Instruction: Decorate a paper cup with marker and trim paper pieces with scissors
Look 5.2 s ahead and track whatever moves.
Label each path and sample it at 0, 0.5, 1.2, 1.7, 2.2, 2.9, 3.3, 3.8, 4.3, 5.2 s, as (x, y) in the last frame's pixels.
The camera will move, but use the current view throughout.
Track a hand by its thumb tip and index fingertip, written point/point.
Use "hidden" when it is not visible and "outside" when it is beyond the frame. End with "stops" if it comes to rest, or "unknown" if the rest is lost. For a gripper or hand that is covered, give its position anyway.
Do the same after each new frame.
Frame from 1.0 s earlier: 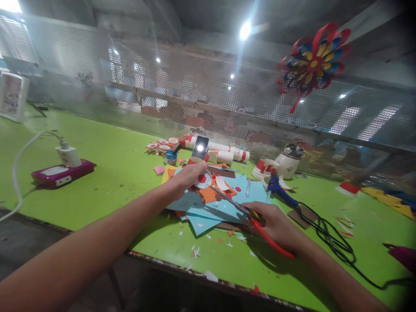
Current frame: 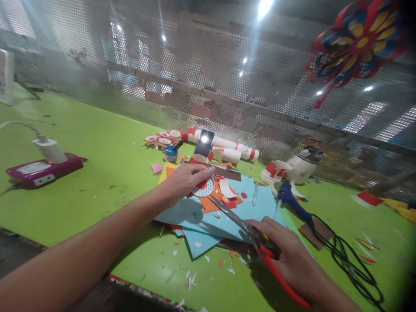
left hand: (215, 169)/(214, 185) (217, 174)/(213, 187) (217, 174)/(210, 189) (216, 173)/(213, 188) (218, 173)/(213, 188) (216, 167)/(215, 184) (215, 168)/(208, 184) stops
right hand: (253, 245)/(244, 230) (258, 250)/(243, 231) (259, 250)/(244, 231) (261, 253)/(243, 232) (256, 251)/(244, 231) (246, 249)/(242, 229) (246, 252)/(242, 233) (248, 248)/(241, 236) (247, 247)/(241, 235) (253, 251)/(244, 233)

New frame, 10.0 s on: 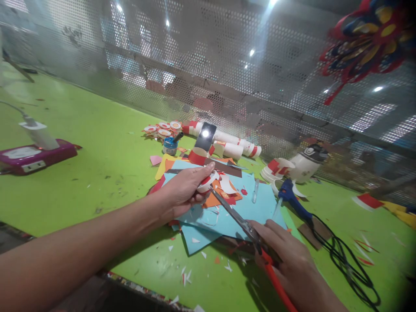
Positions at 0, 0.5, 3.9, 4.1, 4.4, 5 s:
red-handled scissors: (256, 240) (255, 241) hidden (273, 252) (271, 254) (269, 265)
round white and red paper cup piece: (207, 183) (207, 183) (216, 185) (216, 184) stops
left hand: (218, 165)/(210, 182) (219, 167)/(210, 182) (220, 177)/(216, 184) (221, 176)/(216, 183) (222, 176)/(219, 185) (219, 171)/(221, 184)

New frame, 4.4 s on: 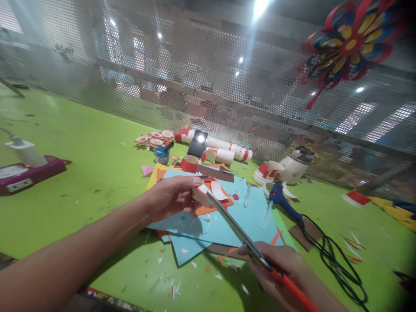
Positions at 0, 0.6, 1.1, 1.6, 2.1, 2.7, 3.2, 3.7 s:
red-handled scissors: (260, 259) (256, 271) (257, 250) (255, 250) (254, 250) (253, 248) (256, 243) (252, 246)
round white and red paper cup piece: (202, 194) (201, 191) (205, 186) stops
left hand: (206, 186)/(204, 194) (203, 181)/(206, 193) (203, 182)/(211, 183) (209, 193)/(212, 184) (207, 196)/(211, 184) (208, 197)/(211, 184) (205, 193)/(209, 181) (204, 193)/(210, 182)
right hand: (251, 261)/(239, 257) (254, 287)/(238, 277) (249, 267)/(236, 259) (246, 260)/(235, 250) (249, 257)/(240, 251) (248, 261)/(239, 244) (254, 255)/(242, 235) (250, 259)/(238, 238)

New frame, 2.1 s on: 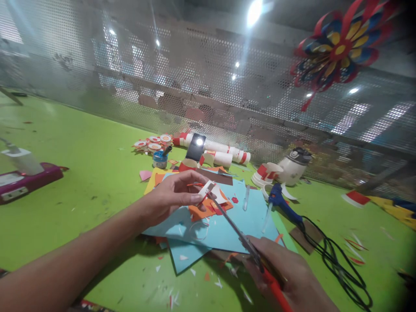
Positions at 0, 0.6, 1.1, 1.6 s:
right hand: (249, 263)/(240, 256) (248, 266)/(238, 249) (253, 260)/(241, 239) (250, 264)/(238, 242)

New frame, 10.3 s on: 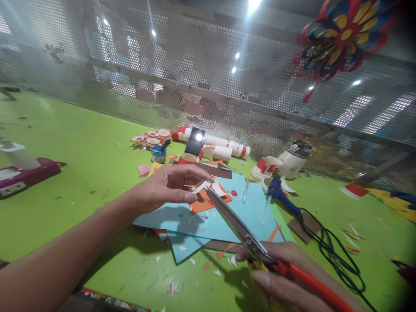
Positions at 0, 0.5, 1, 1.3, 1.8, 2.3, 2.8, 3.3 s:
red-handled scissors: hidden hidden (258, 253) (253, 249) (254, 251) (252, 245) (251, 242) (251, 241)
left hand: (199, 201)/(213, 182) (198, 201)/(214, 184) (199, 202)/(212, 183) (202, 199)/(210, 182) (204, 203)/(212, 181) (208, 201)/(214, 171) (209, 198)/(214, 171) (211, 199)/(212, 173)

